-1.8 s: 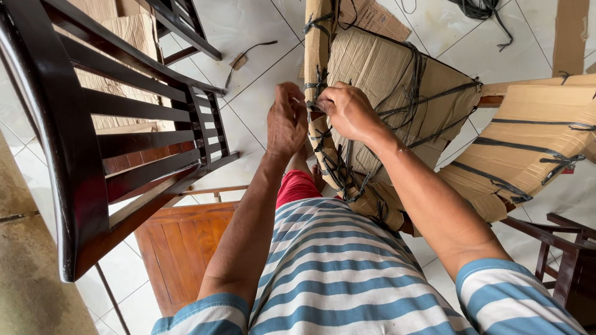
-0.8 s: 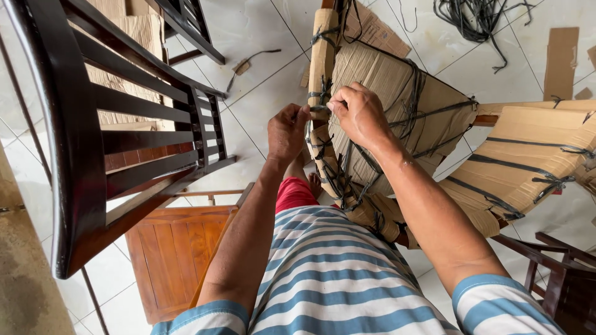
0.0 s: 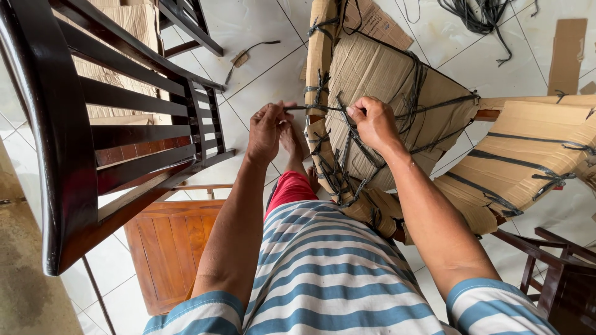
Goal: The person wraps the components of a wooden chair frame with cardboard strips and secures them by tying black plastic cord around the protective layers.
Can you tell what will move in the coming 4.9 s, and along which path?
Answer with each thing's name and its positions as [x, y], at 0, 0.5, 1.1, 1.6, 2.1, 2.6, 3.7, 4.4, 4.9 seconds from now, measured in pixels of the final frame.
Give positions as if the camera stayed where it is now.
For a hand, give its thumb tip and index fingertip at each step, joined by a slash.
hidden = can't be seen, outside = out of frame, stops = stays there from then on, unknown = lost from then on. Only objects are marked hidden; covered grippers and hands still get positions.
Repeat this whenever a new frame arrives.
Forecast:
black plastic cord: [315, 108] [326, 105] [322, 96] [318, 96] [315, 94] [316, 98] [313, 102] stops
left hand: [282, 101]/[283, 117] [316, 91]/[314, 94] [325, 102]/[316, 110] [321, 97]/[320, 99] [316, 87]/[317, 100] [312, 111]/[305, 85] [307, 106]/[305, 89] [312, 108]/[309, 109] [307, 109]/[304, 111]
right hand: [350, 111]/[351, 114] [377, 106]/[378, 111] [344, 70]/[331, 65] [327, 97]/[323, 99] [320, 101]/[319, 100] [317, 98]/[318, 95] [321, 106]/[314, 107] [315, 101]/[313, 102] [326, 95]/[328, 100]

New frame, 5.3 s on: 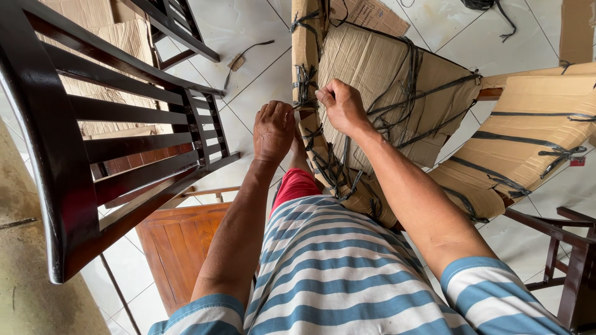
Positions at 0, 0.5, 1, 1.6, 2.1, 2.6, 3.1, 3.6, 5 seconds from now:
black plastic cord: [410, 84] [410, 84] [410, 84] [410, 84] [410, 84] [410, 84] [416, 94] [446, 75] [452, 69]
left hand: [291, 112]/[290, 114] [288, 120]/[289, 122] [271, 191]/[271, 192] [283, 144]/[281, 146] [320, 25]/[289, 6] [309, 33]/[292, 12] [316, 35]/[298, 15] [314, 32]/[291, 12] [402, 118]/[400, 126]
right hand: [318, 91]/[322, 96] [329, 102]/[326, 104] [401, 141]/[397, 144] [391, 156]/[385, 162] [384, 142]/[377, 149] [389, 145]/[387, 146] [391, 121]/[395, 117] [425, 100]/[422, 93] [425, 102]/[415, 88]

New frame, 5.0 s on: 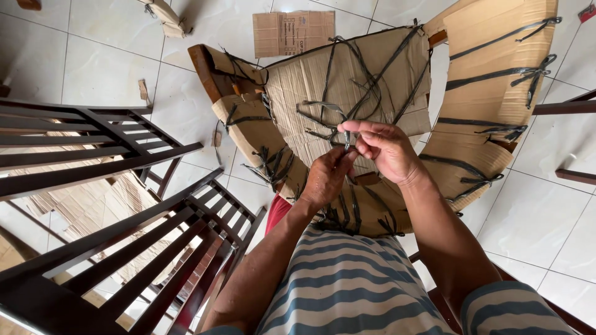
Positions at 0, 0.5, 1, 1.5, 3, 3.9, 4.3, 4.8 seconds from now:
black plastic cord: [347, 140] [354, 147] [324, 148] [322, 147] [287, 121] [282, 131] [291, 131] [254, 149]
left hand: [354, 153]/[358, 157] [346, 164]/[349, 174] [316, 145]/[329, 139] [290, 126]/[300, 125] [211, 128]/[220, 133] [268, 152]/[274, 156] [284, 155]/[291, 162] [281, 148]/[286, 151]
right hand: [363, 132]/[349, 121] [374, 119]/[371, 100] [338, 152]/[331, 149] [359, 151]/[352, 156] [327, 125]/[326, 128] [293, 137]/[294, 138] [287, 142]/[288, 147] [291, 143]/[294, 149]

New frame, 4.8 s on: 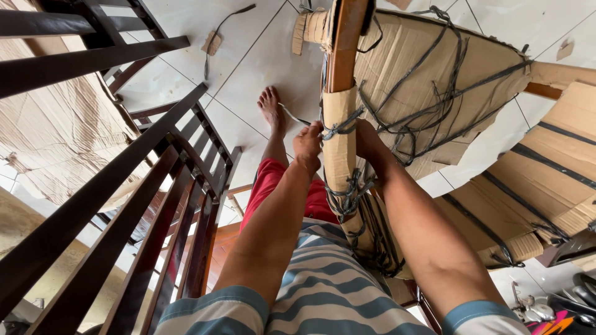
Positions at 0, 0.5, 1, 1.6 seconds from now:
black plastic cord: [303, 122] [349, 131] [366, 144] [391, 178]
left hand: [320, 122]/[323, 127] [303, 120]/[307, 123] [305, 140]/[312, 143] [344, 179]/[351, 174]
right hand: [347, 134]/[345, 142] [361, 136]/[354, 143] [391, 145]/[382, 155] [417, 175]/[413, 182]

